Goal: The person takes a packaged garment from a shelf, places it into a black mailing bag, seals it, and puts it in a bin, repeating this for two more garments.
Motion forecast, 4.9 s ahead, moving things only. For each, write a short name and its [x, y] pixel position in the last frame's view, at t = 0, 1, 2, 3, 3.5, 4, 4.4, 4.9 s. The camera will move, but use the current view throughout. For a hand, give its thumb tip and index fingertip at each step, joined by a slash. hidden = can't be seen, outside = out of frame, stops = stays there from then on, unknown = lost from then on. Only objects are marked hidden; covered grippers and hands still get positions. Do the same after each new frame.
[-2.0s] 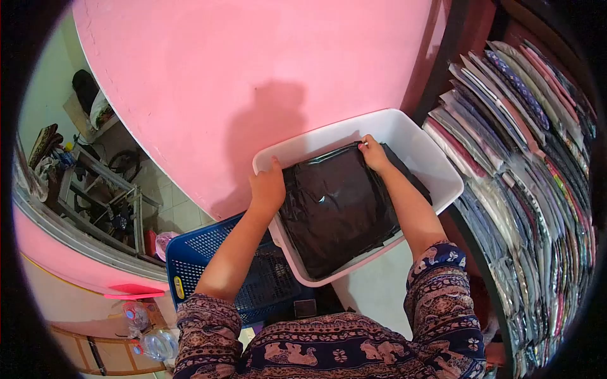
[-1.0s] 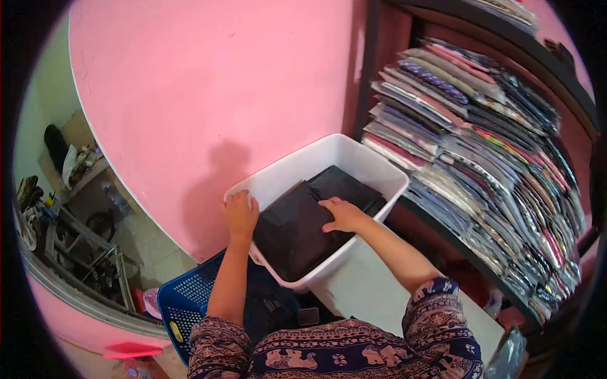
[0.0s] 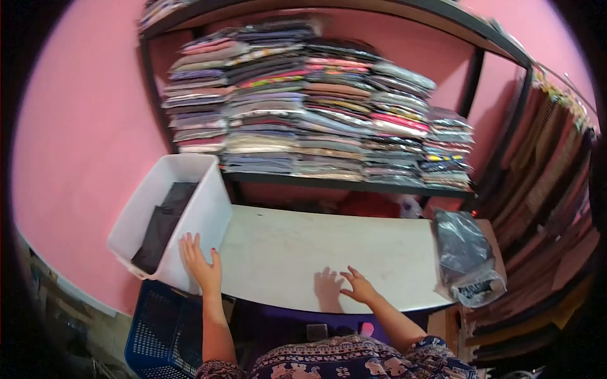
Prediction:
gray plaid garment in plastic packaging: [404, 76] [404, 76] [398, 72] [425, 163] [390, 255] [384, 276] [412, 225] [412, 230]
left hand: [210, 251]/[195, 235] [347, 275]/[318, 264] [347, 274]/[317, 266] [345, 276]/[317, 264] [371, 272]/[360, 266] [364, 245]/[359, 250] [385, 214]/[384, 211] [381, 216]/[381, 215]
right hand: [341, 291]/[343, 272] [432, 143]/[436, 117] [411, 81]/[414, 69] [430, 216]/[429, 212] [416, 260]/[423, 255] [405, 243]/[404, 245] [443, 204]/[439, 204] [445, 203]/[440, 204]

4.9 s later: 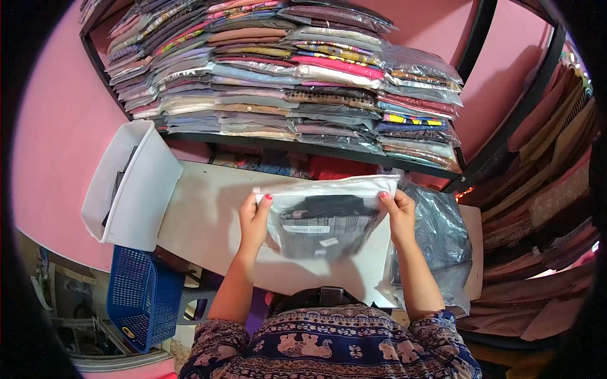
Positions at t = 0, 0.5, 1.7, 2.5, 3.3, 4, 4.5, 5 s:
gray plaid garment in plastic packaging: [322, 223] [325, 199] [317, 219] [325, 245] [319, 246] [320, 244] [320, 247] [319, 251]
left hand: [270, 199]/[271, 198] [272, 197]/[276, 194] [301, 259]/[310, 244] [288, 205]/[287, 201] [318, 246]/[308, 227] [318, 244]/[307, 224] [314, 287]/[310, 266] [310, 291]/[306, 271]
right hand: [383, 194]/[376, 193] [376, 191]/[369, 193] [340, 254]/[340, 244] [362, 207]/[366, 203] [326, 247]/[329, 228] [327, 245]/[329, 227] [373, 303]/[370, 303] [430, 302]/[434, 295]

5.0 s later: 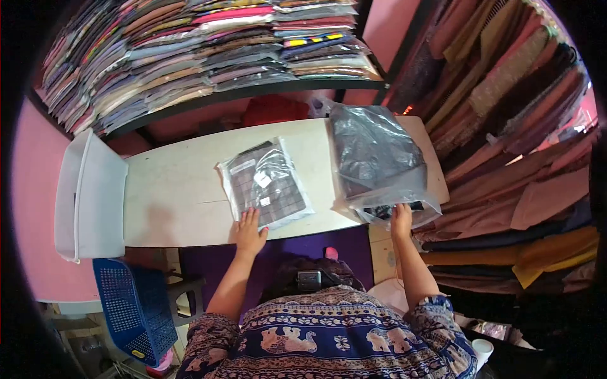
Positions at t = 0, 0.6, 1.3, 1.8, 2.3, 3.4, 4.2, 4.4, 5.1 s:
gray plaid garment in plastic packaging: [265, 185] [265, 185] [265, 185] [265, 185] [265, 185] [265, 185] [263, 185] [258, 177] [254, 165]
black mailing bag: hidden [386, 200] [390, 192] [421, 168] [356, 161] [174, 206] [171, 203] stops
left hand: [266, 229]/[256, 210] [383, 197]/[386, 180] [382, 184]/[380, 163] [401, 186]/[404, 171] [316, 171]/[298, 137] [195, 253]/[179, 224] [250, 194]/[242, 189] [257, 185]/[251, 182] [191, 211]/[185, 210]
right hand: [394, 209]/[394, 201] [386, 196]/[388, 188] [399, 183]/[400, 182] [424, 167]/[428, 161] [354, 117]/[353, 102] [219, 191]/[212, 188] [277, 181]/[288, 176] [264, 181]/[281, 166] [263, 171]/[265, 152]

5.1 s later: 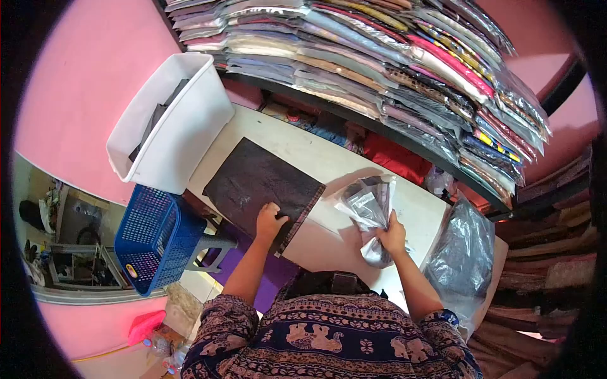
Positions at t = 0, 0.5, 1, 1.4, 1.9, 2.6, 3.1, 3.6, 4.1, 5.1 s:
gray plaid garment in plastic packaging: [372, 216] [342, 223] [331, 221] [316, 226] [317, 220] [326, 208] [312, 223] [304, 230] [304, 230] [280, 164]
black mailing bag: [264, 192] [260, 194] [257, 189] [252, 183] [270, 169] [311, 154] [308, 163] [298, 173] [297, 172] [292, 176]
left hand: [284, 215]/[277, 211] [284, 219]/[279, 214] [279, 213]/[278, 210] [280, 196]/[282, 188] [278, 207]/[284, 196] [272, 195]/[273, 193] [282, 220]/[280, 213] [273, 245]/[272, 235] [270, 229]/[275, 227] [212, 177]/[226, 176]
right hand: [377, 230]/[389, 213] [359, 240]/[356, 221] [343, 236]/[343, 218] [327, 233]/[319, 217] [324, 225]/[320, 209] [333, 211]/[338, 196] [316, 207]/[326, 201] [337, 217]/[344, 209] [333, 216]/[333, 219] [368, 172]/[368, 187]

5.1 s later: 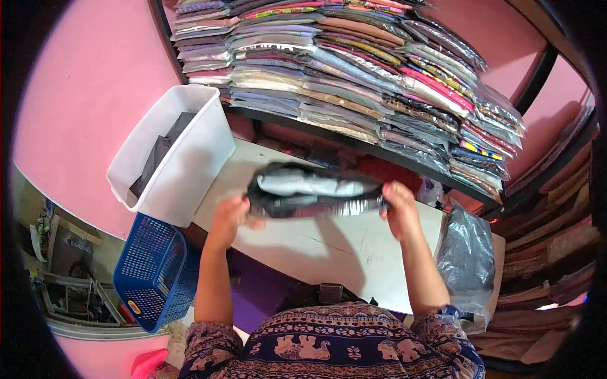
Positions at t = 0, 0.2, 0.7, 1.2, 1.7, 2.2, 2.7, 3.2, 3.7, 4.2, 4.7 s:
black mailing bag: [316, 197] [317, 221] [316, 230] [316, 230] [316, 230] [316, 230] [316, 230] [316, 230] [316, 230] [316, 225] [317, 235]
left hand: [245, 200]/[255, 200] [275, 265]/[278, 272] [317, 242]/[307, 222] [317, 242]/[308, 221] [318, 242]/[309, 220] [318, 241]/[309, 221] [318, 242]/[309, 220] [308, 209]/[304, 192] [303, 208]/[291, 191] [309, 242]/[296, 224] [278, 264]/[279, 245]
right hand: [386, 184]/[386, 197] [360, 257]/[363, 266] [321, 239]/[324, 217] [321, 239]/[323, 218] unknown

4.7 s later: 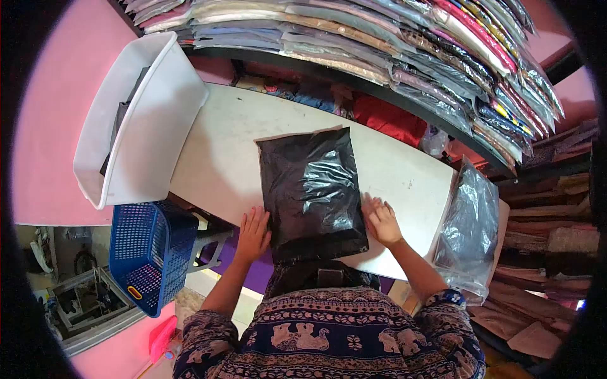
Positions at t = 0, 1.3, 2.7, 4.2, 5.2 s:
black mailing bag: [312, 196] [311, 187] [309, 185] [104, 84] [141, 94]
left hand: [269, 234]/[267, 213] [270, 236]/[268, 237] [280, 242]/[283, 229] [63, 115]/[68, 113] [128, 92]/[121, 89]
right hand: [369, 221]/[366, 205] [364, 222]/[365, 224] [354, 228]/[351, 220] [100, 26]/[98, 28] [138, 119]/[148, 81]

